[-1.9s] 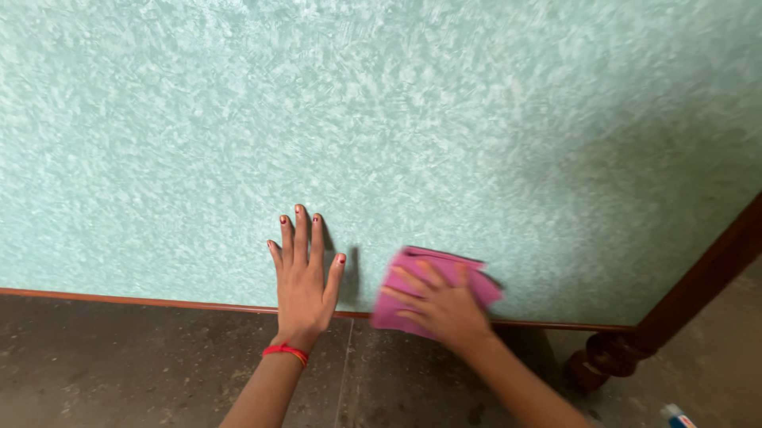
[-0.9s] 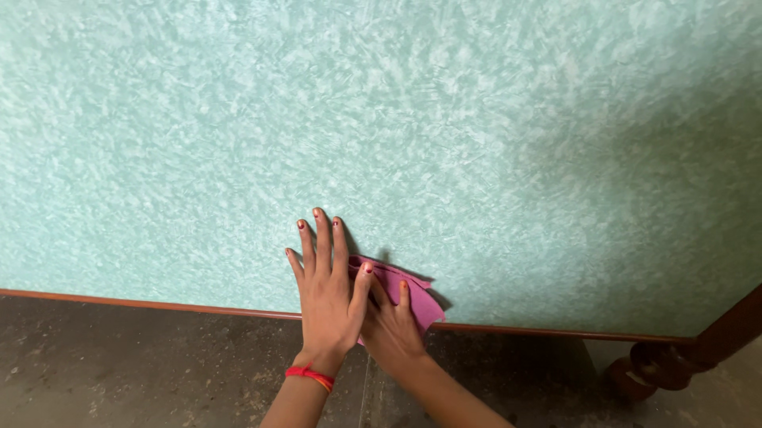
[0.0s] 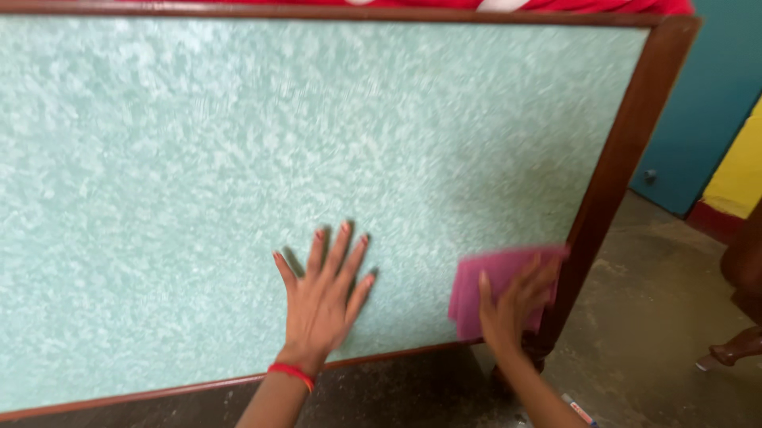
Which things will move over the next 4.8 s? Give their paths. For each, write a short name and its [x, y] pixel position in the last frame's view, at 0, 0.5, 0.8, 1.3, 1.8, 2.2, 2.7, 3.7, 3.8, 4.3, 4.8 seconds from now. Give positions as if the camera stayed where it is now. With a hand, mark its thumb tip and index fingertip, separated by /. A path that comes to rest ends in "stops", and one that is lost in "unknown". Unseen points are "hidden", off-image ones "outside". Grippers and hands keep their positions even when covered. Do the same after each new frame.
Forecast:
pink cleaning cloth: [506, 291] [536, 215] [503, 314] [516, 131] [390, 205] [539, 256] [376, 177] [546, 101] [522, 99] [271, 143] [500, 184]
left hand: [370, 277]/[362, 235] [399, 199]/[376, 147] [400, 205]/[382, 151] [343, 211]/[325, 163] [297, 249]/[238, 191] [301, 240]/[240, 193] [360, 280]/[342, 227] [530, 144]/[533, 85] [504, 142]/[502, 81] [279, 186]/[229, 137] [498, 203]/[496, 152]
right hand: [478, 276]/[538, 257] [515, 195]/[573, 163] [490, 301]/[535, 274] [480, 100]/[553, 56] [338, 230]/[347, 158] [507, 248]/[553, 206] [332, 164]/[378, 111] [546, 133]/[587, 91] [519, 128]/[558, 81] [284, 165]/[280, 102] [515, 203]/[522, 159]

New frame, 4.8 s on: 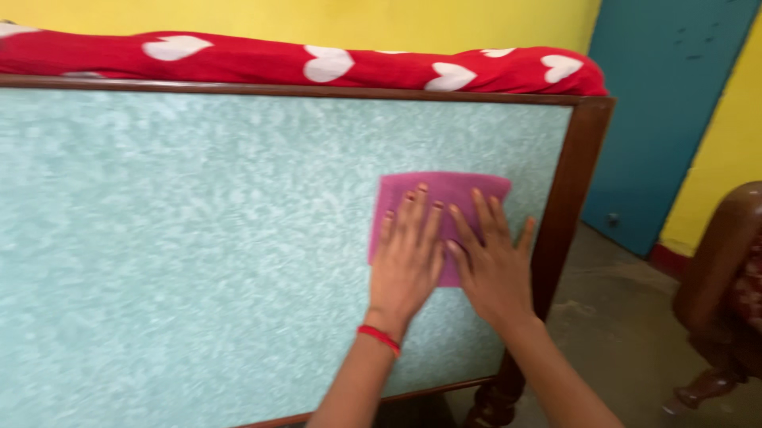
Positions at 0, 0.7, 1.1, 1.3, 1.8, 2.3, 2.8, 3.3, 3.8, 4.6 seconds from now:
pink cleaning cloth: [438, 228] [248, 258] [149, 300] [280, 285] [450, 297] [227, 356] [241, 371] [460, 351] [360, 374] [179, 360]
left hand: [439, 244]/[433, 202] [261, 292]/[230, 236] [184, 334]/[133, 281] [301, 321]/[269, 265] [441, 332]/[449, 281] [239, 398]/[202, 336] [269, 402]/[225, 353] [454, 371]/[458, 334] [335, 404]/[351, 366] [224, 397]/[171, 344]
right hand: [452, 244]/[455, 207] [251, 292]/[252, 223] [169, 333]/[150, 270] [293, 320]/[287, 260] [446, 327]/[459, 273] [229, 403]/[204, 325] [261, 407]/[229, 343] [481, 365]/[460, 320] [366, 402]/[355, 353] [222, 389]/[190, 351]

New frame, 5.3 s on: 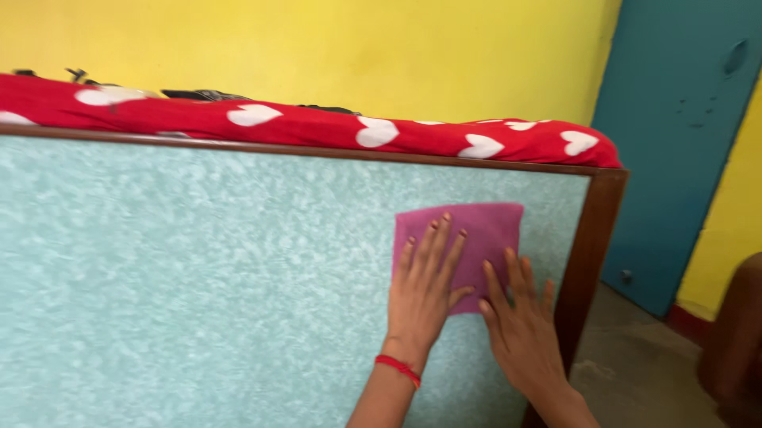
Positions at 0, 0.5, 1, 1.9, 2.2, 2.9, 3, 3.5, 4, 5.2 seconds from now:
pink cleaning cloth: [457, 258] [247, 213] [424, 213] [270, 242] [183, 308] [504, 325] [505, 338] [303, 342] [253, 348] [238, 392]
left hand: [471, 291]/[462, 229] [243, 256]/[212, 204] [419, 257]/[405, 202] [277, 291]/[235, 239] [213, 347]/[161, 298] [499, 349]/[513, 310] [503, 365]/[520, 319] [316, 391]/[299, 319] [291, 398]/[251, 327] outside/[218, 378]
right hand: [484, 306]/[490, 265] [252, 253]/[246, 206] [430, 257]/[431, 218] [286, 265]/[293, 216] [210, 337]/[200, 286] [511, 352]/[520, 295] [514, 366]/[522, 307] [314, 389]/[312, 312] [273, 396]/[257, 320] outside/[229, 372]

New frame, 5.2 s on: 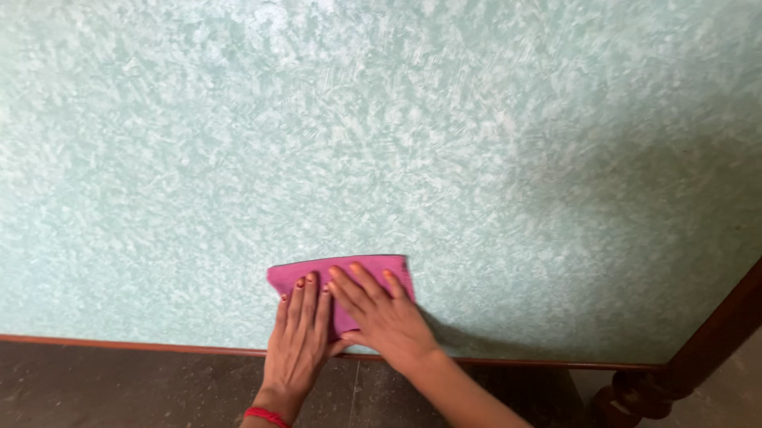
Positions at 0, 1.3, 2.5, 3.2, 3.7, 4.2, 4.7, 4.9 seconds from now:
pink cleaning cloth: [343, 297] [447, 326] [623, 338] [410, 249] [407, 254] [700, 249] [735, 94] [508, 75]
left hand: [352, 343]/[323, 282] [421, 345]/[437, 311] [602, 351]/[635, 313] [414, 306]/[359, 226] [432, 304]/[367, 232] [660, 292]/[725, 243] [595, 178]/[618, 76] [461, 174]/[443, 75]
right hand: [341, 344]/[333, 279] [439, 359]/[443, 306] [636, 364]/[656, 312] [380, 268]/[396, 209] [393, 281]/[394, 217] [659, 275]/[736, 230] [654, 110]/outside [465, 103]/[526, 14]

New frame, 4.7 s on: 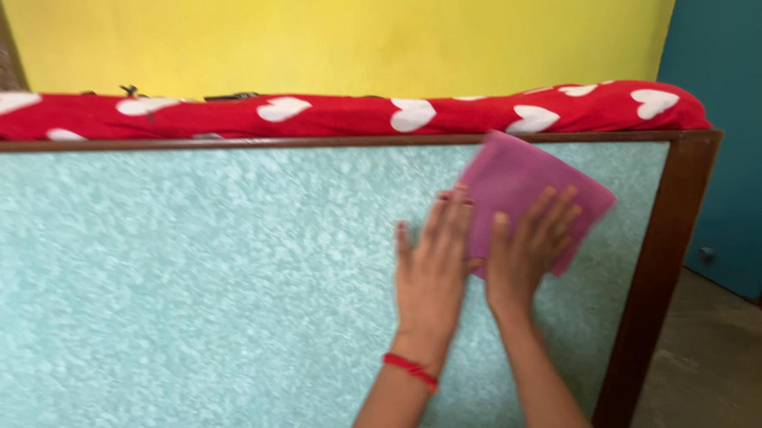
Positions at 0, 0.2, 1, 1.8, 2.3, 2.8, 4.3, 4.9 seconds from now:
pink cleaning cloth: [530, 208] [404, 201] [566, 239] [358, 221] [289, 261] [529, 234] [371, 304] [571, 355]
left hand: [471, 260]/[466, 200] [384, 264]/[364, 204] [536, 274]/[553, 222] [353, 290]/[329, 212] [308, 325]/[262, 240] [511, 289]/[522, 204] [375, 366]/[351, 283] [531, 400]/[562, 336]
right hand: [497, 216]/[550, 188] [381, 217]/[409, 168] [555, 262]/[569, 217] [340, 249]/[342, 202] [289, 307]/[285, 247] [521, 270]/[543, 212] [365, 353]/[366, 279] [551, 392]/[572, 330]

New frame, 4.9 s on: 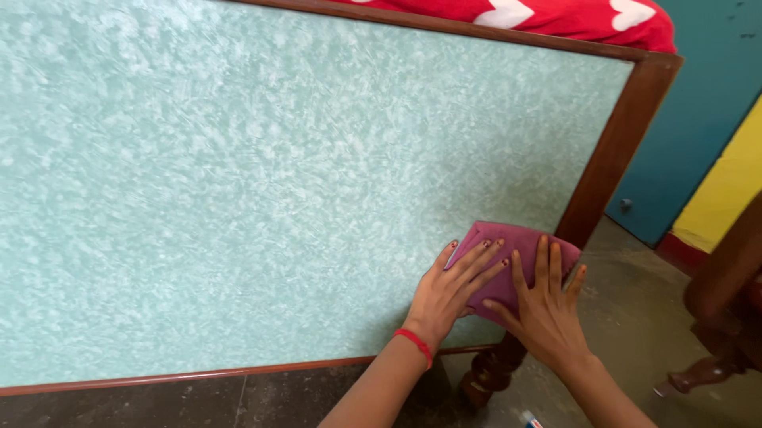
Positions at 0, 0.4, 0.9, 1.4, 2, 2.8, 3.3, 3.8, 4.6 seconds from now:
pink cleaning cloth: [512, 273] [389, 242] [204, 275] [410, 279] [422, 313] [247, 334] [462, 317] [369, 310] [337, 289]
left hand: [469, 311]/[508, 256] [356, 302]/[364, 228] [219, 334]/[168, 256] [399, 325]/[393, 264] [388, 326]/[414, 290] [252, 381]/[222, 322] [435, 346]/[457, 299] [347, 355]/[352, 294] [334, 336]/[317, 269]
right hand: [487, 305]/[517, 251] [359, 290]/[383, 216] [210, 326]/[193, 258] [413, 315]/[409, 264] [410, 334]/[423, 286] [265, 348]/[235, 323] [478, 338]/[465, 300] [348, 349]/[362, 294] [329, 329]/[324, 268]

